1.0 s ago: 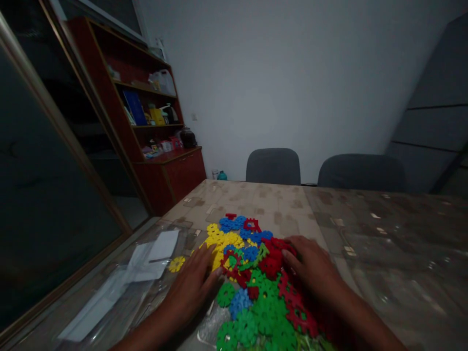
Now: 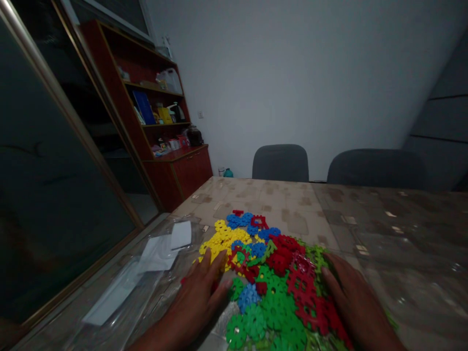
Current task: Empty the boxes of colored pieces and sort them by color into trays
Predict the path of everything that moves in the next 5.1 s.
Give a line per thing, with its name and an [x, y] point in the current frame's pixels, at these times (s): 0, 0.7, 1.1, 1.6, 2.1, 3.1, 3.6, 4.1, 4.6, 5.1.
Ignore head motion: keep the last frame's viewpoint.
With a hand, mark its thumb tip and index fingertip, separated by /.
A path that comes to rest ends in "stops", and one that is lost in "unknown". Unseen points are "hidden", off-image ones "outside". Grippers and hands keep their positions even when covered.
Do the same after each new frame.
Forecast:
pile of colored plastic gear pieces: [263, 281] [285, 272] [290, 275] [296, 279] [287, 279] [285, 278] [284, 278] [283, 279] [283, 280] [282, 271]
left hand: [229, 280]/[223, 254] [304, 313]/[307, 278] [243, 218]/[239, 209] [292, 246]/[296, 242] [258, 231]/[255, 224] [255, 229]/[256, 225] [268, 226]/[268, 221] [269, 270]/[266, 243] [282, 331]/[299, 309] [277, 327]/[289, 292]
right hand: [323, 270]/[321, 256] [349, 258]/[338, 250] [370, 252]/[358, 246] [341, 249]/[328, 244] [340, 254]/[328, 246] [368, 243]/[367, 247] [358, 234]/[355, 228] [301, 238]/[295, 236] outside/[333, 308] [324, 291]/[314, 264]

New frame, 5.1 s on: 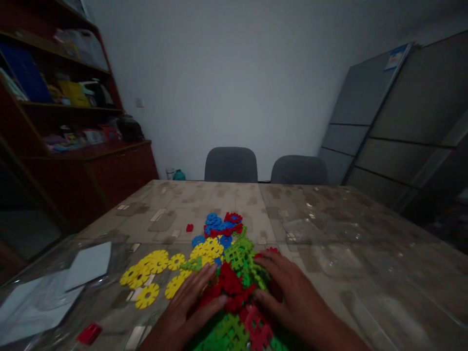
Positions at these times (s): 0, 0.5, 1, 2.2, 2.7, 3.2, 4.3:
clear plastic tray: [341, 259] [331, 258] [301, 262] [286, 224] [291, 223] stops
clear plastic tray: [304, 231] [304, 231] hidden [340, 237] [343, 221] stops
clear plastic tray: [345, 232] [345, 232] [345, 232] [345, 232] [345, 232] [359, 232] [368, 253]
clear plastic tray: [423, 330] [423, 330] [423, 330] [423, 330] [423, 330] [423, 330] [322, 287]
right hand: [260, 286]/[254, 262] [305, 234]/[307, 239] [325, 266]/[319, 265] [334, 253]/[326, 257] [364, 225]/[369, 227] [370, 221]/[374, 220] [347, 271]/[324, 261]

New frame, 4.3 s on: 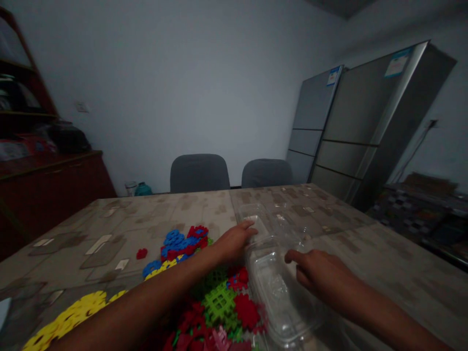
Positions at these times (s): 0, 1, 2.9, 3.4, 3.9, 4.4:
clear plastic tray: [284, 226] [284, 226] [284, 226] [284, 226] [278, 217] [280, 219]
clear plastic tray: [280, 292] [280, 275] [280, 275] [280, 271] stops
clear plastic tray: hidden [372, 333] hidden [341, 322] [340, 324] [338, 326]
left hand: [257, 245]/[261, 234] [259, 241]/[259, 232] [277, 316]/[282, 304] [289, 312]/[295, 298] unknown
right hand: [305, 268]/[287, 262] [294, 257]/[281, 239] unknown

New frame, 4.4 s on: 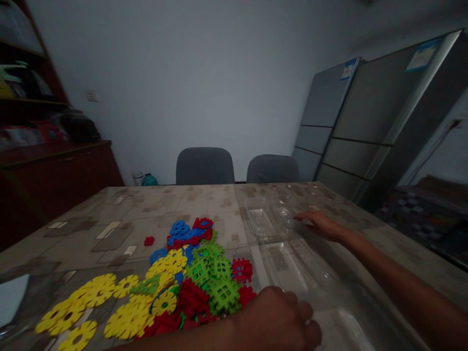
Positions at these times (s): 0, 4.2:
pile of colored plastic gear pieces: [189, 286] [171, 301]
clear plastic tray: [344, 325] [331, 347]
left hand: [305, 344]/[304, 334] [103, 327]/[117, 285]
right hand: [304, 225]/[293, 222] [206, 285]/[195, 256]

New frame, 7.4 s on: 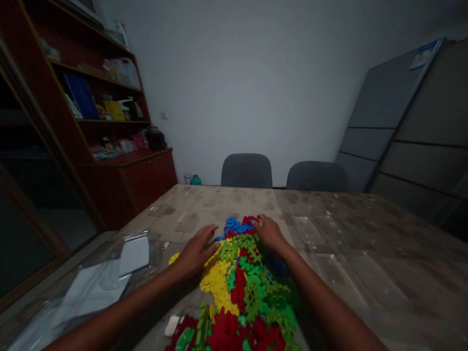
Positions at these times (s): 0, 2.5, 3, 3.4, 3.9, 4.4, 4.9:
pile of colored plastic gear pieces: [238, 288] [242, 310] [243, 310] [243, 310] [241, 304] [243, 298] [242, 295]
left hand: [221, 241]/[221, 229] outside/[232, 337] unknown

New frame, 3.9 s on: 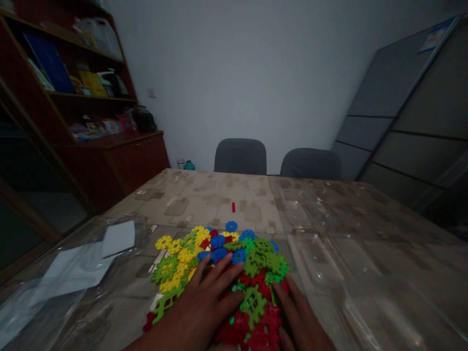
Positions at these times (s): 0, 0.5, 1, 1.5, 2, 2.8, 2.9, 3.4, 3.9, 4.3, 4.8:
pile of colored plastic gear pieces: [227, 283] [228, 278] [227, 275] [229, 272] [227, 275] [224, 277] [223, 277] [223, 274] stops
left hand: [235, 341]/[248, 293] [213, 300]/[234, 276] [217, 350]/[231, 285] unknown
right hand: [289, 323]/[274, 286] [269, 310]/[248, 285] [248, 303]/[241, 295] [248, 293]/[247, 297] [247, 301]/[243, 297] [264, 301]/[250, 286] [262, 297]/[250, 289] [254, 308]/[250, 305] [267, 272]/[259, 264] [268, 270]/[257, 253] [270, 258]/[261, 243]

